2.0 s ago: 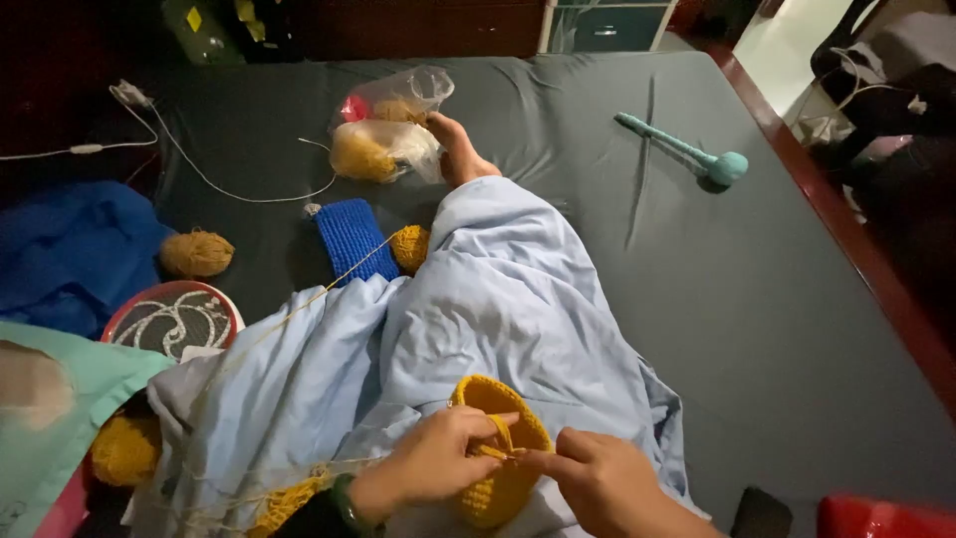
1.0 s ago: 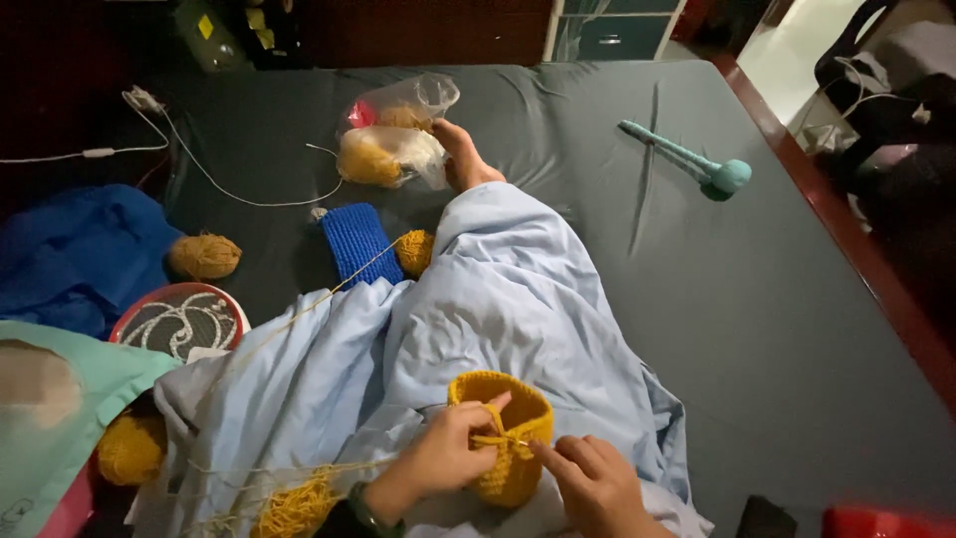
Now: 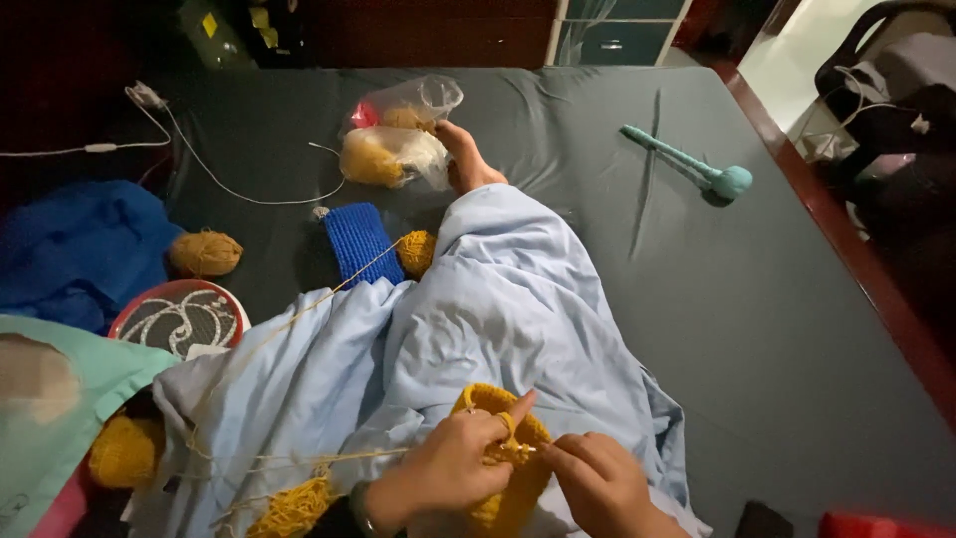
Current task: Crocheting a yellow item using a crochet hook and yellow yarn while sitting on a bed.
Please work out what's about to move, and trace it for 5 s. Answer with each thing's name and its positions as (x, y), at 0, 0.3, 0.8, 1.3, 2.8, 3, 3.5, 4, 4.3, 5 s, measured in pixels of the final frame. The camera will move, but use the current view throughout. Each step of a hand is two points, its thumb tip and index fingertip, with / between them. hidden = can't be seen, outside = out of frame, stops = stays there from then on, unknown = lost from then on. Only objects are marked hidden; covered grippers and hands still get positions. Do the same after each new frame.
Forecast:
yellow crocheted pouch: (502, 456) (492, 466) (487, 467) (495, 464) (494, 441) (498, 430) (496, 450) (479, 465) (476, 469) (490, 462)
metal crochet hook: (527, 448) (529, 455) (548, 488) (513, 461) (542, 459) (525, 448) (527, 440) (530, 461) (537, 475) (517, 458)
left hand: (502, 465)/(534, 392) (484, 473)/(477, 445) (496, 505)/(497, 494) (498, 486)/(497, 475) (496, 451)/(533, 416) (512, 455)/(534, 410) (496, 457)/(483, 450) (477, 477)/(483, 457) (477, 492)/(483, 480) (488, 459)/(493, 460)
right hand: (556, 456)/(546, 448) (559, 465)/(547, 454) (568, 488)/(567, 493) (547, 471)/(520, 458) (552, 468)/(543, 456) (538, 461)/(520, 446) (554, 452)/(544, 440) (560, 460)/(546, 458) (572, 463)/(556, 475) (563, 463)/(519, 456)

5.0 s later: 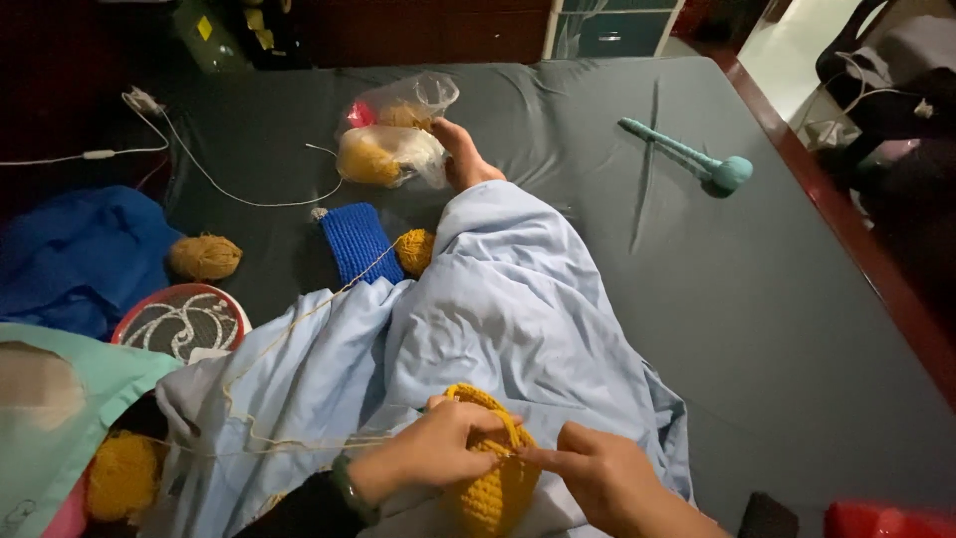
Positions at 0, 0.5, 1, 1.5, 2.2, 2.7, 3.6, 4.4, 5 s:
yellow crocheted pouch: (490, 460) (482, 419) (488, 416) (499, 445) (499, 454) (470, 465) (482, 469) (487, 466) (489, 451)
metal crochet hook: (518, 456) (516, 440) (515, 426) (527, 449) (526, 433) (528, 456) (535, 457) (524, 450) (519, 454)
left hand: (488, 457)/(493, 458) (497, 448)/(528, 415) (515, 440)/(507, 439) (493, 459)/(501, 457) (500, 448)/(486, 436) (484, 462)/(490, 452) (489, 469)/(489, 449) (509, 480)/(493, 475) (500, 464)/(520, 441)
right hand: (564, 460)/(520, 453) (559, 459)/(517, 440) (540, 441)/(532, 434) (551, 458)/(531, 431) (550, 441)/(540, 432) (559, 465)/(545, 458) (568, 457)/(555, 463) (543, 461)/(521, 453) (566, 451)/(530, 450)

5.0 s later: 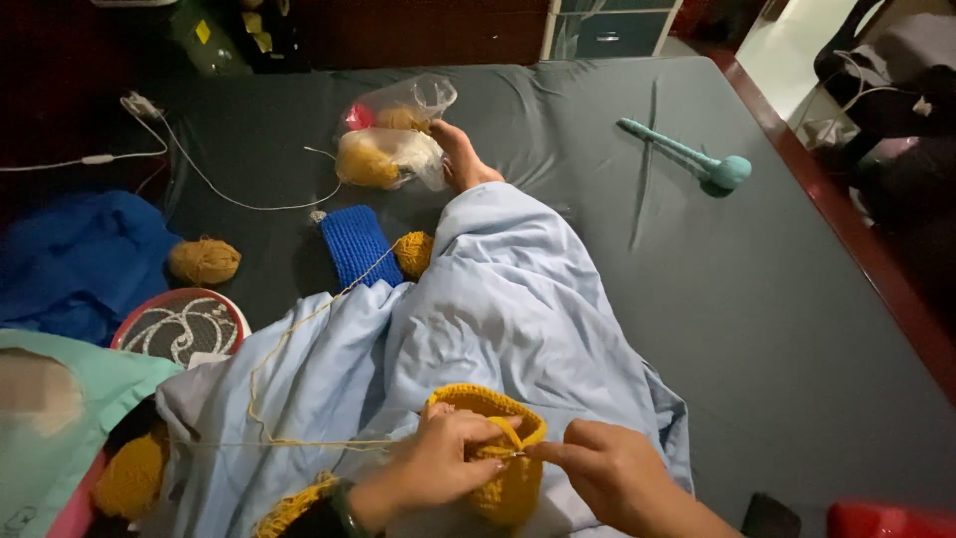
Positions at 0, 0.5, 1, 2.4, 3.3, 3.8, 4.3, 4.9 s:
yellow crocheted pouch: (490, 451) (475, 411) (494, 428) (475, 454) (484, 463) (480, 440) (487, 402) (502, 434)
metal crochet hook: (520, 454) (522, 441) (524, 428) (518, 450) (506, 451) (514, 445) (518, 407) (538, 446)
tangled clump of yellow yarn: (293, 508) (293, 508) (293, 508) hidden (318, 460) (319, 477) stops
left hand: (502, 465)/(521, 442) (504, 446)/(525, 411) (491, 438)/(499, 434) (474, 464)/(480, 458) (493, 477)/(485, 453) (501, 457)/(522, 429) (519, 426)/(502, 376) (498, 444)/(513, 438)
right hand: (567, 451)/(531, 450) (561, 461)/(527, 438) (555, 438)/(536, 429) (557, 447)/(540, 447) (540, 465)/(514, 448) (570, 457)/(524, 449) (534, 424)/(539, 422) (557, 458)/(556, 458)

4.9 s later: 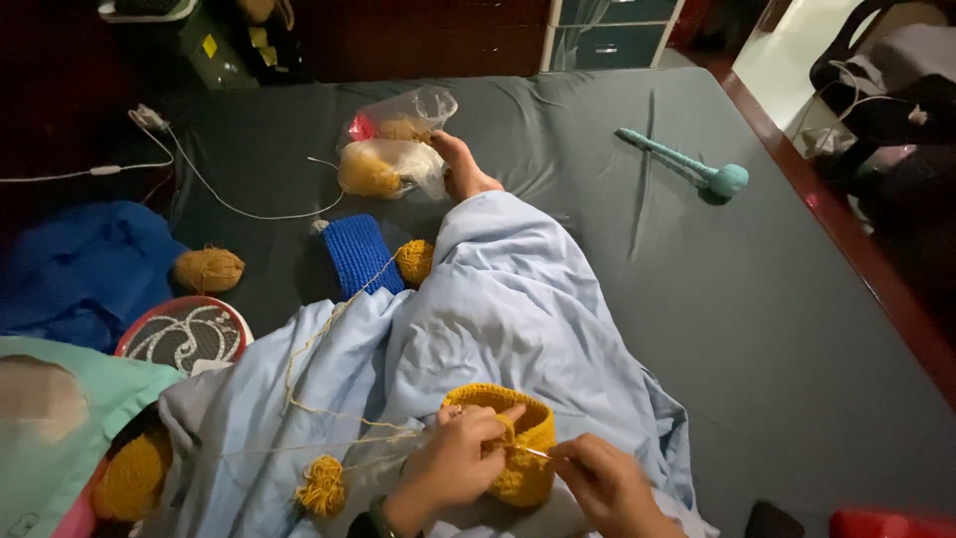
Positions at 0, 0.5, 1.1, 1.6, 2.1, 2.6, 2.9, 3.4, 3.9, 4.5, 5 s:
yellow crocheted pouch: (502, 441) (501, 430) (468, 481) (494, 476) (490, 469) (473, 401) (491, 399) (504, 442) (500, 435) (460, 460) (475, 468)
metal crochet hook: (538, 453) (517, 443) (524, 464) (526, 472) (512, 463) (512, 430) (512, 412) (532, 449) (519, 436) (520, 456) (519, 470)
tangled clump of yellow yarn: (321, 487) (330, 481) hidden hidden (335, 452) (337, 460) stops
left hand: (498, 451)/(513, 445) (505, 464)/(523, 412) (470, 477)/(493, 464) (490, 487)/(487, 452) (487, 469)/(489, 468) (505, 436)/(518, 384) (519, 425)/(501, 374) (492, 449)/(528, 416) (504, 451)/(522, 394) (460, 467)/(496, 471) (486, 486)/(491, 476)
right hand: (556, 465)/(555, 465) (545, 459)/(534, 447) (556, 465)/(544, 463) (550, 481)/(532, 460) (553, 460)/(526, 459) (554, 446)/(519, 427) (523, 428)/(533, 430) (548, 458)/(536, 441) (543, 451)/(538, 436) (549, 457)/(542, 455) (539, 477)/(532, 467)

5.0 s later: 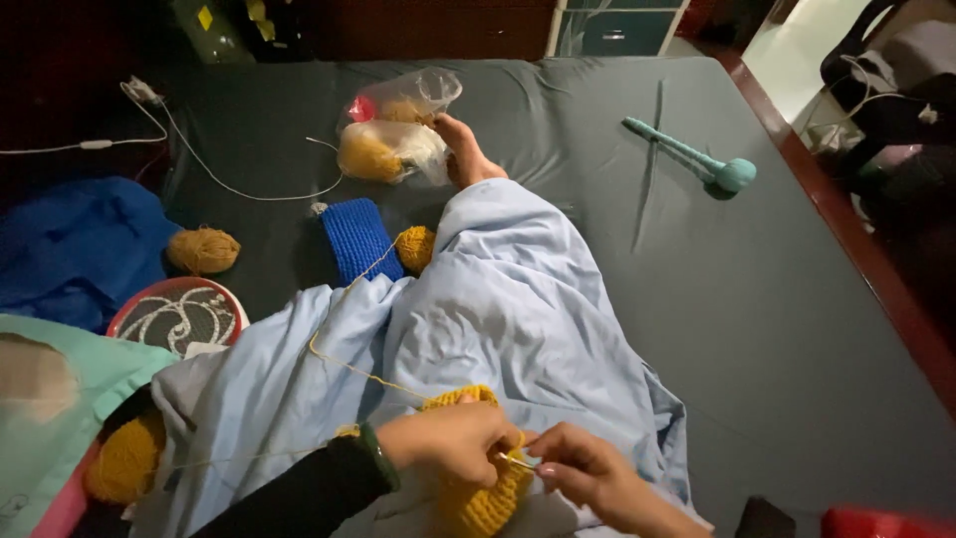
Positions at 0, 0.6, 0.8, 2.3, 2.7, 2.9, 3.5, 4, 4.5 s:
yellow crocheted pouch: (476, 460) (488, 435) (476, 415) (502, 426) (472, 460) (468, 462) (480, 473) (489, 447) (474, 414)
metal crochet hook: (521, 463) (512, 441) (509, 426) (522, 431) (522, 444) (515, 449) (527, 460) (506, 450) (516, 449)
left hand: (488, 479)/(493, 469) (489, 445)/(514, 411) (494, 437)/(515, 403) (499, 458)/(497, 443) (473, 469)/(475, 453) (459, 468)/(524, 450) (495, 486)/(518, 469) (485, 458)/(504, 448) (499, 432)/(519, 396)
right hand: (541, 470)/(534, 460) (560, 455)/(519, 446) (552, 445)/(518, 429) (543, 443)/(541, 427) (551, 449)/(538, 444) (546, 455)/(533, 450) (549, 463)/(554, 455) (541, 461)/(513, 453) (554, 449)/(514, 431)

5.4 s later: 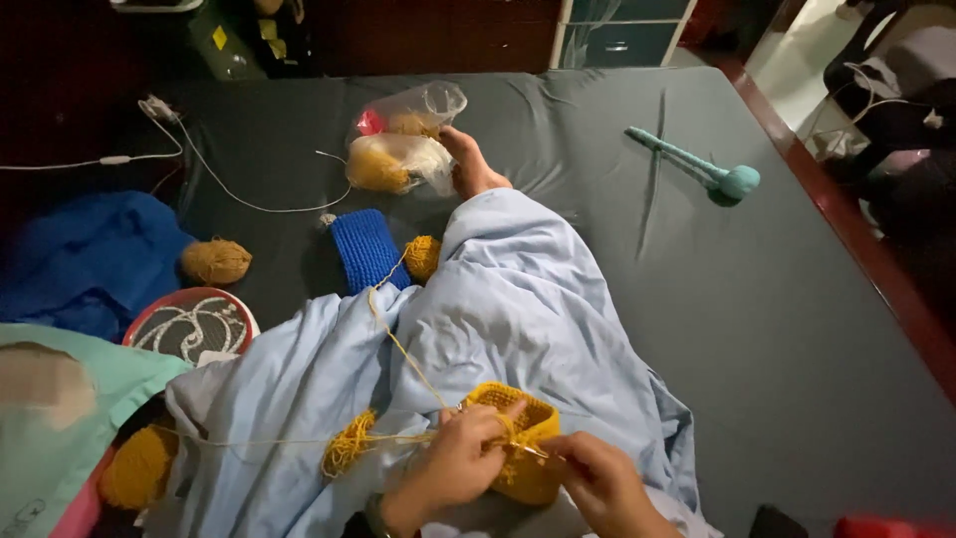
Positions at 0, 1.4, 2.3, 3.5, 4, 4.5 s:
yellow crocheted pouch: (512, 441) (455, 469) (463, 477) (466, 479) (476, 485) (487, 475)
metal crochet hook: (536, 451) (526, 468) (515, 467) (536, 465) (528, 458) (510, 445)
tangled clump of yellow yarn: (350, 444) (353, 425) stops
left hand: (495, 449)/(528, 405) (464, 475)/(471, 476) (483, 486)/(478, 465) (488, 495)/(481, 463) (500, 488)/(494, 471) (490, 471)/(509, 453)
right hand: (552, 462)/(545, 450) (555, 470)/(547, 471) (532, 468)/(534, 467) (553, 456)/(558, 464) (546, 461)/(533, 447) (543, 449)/(517, 441)

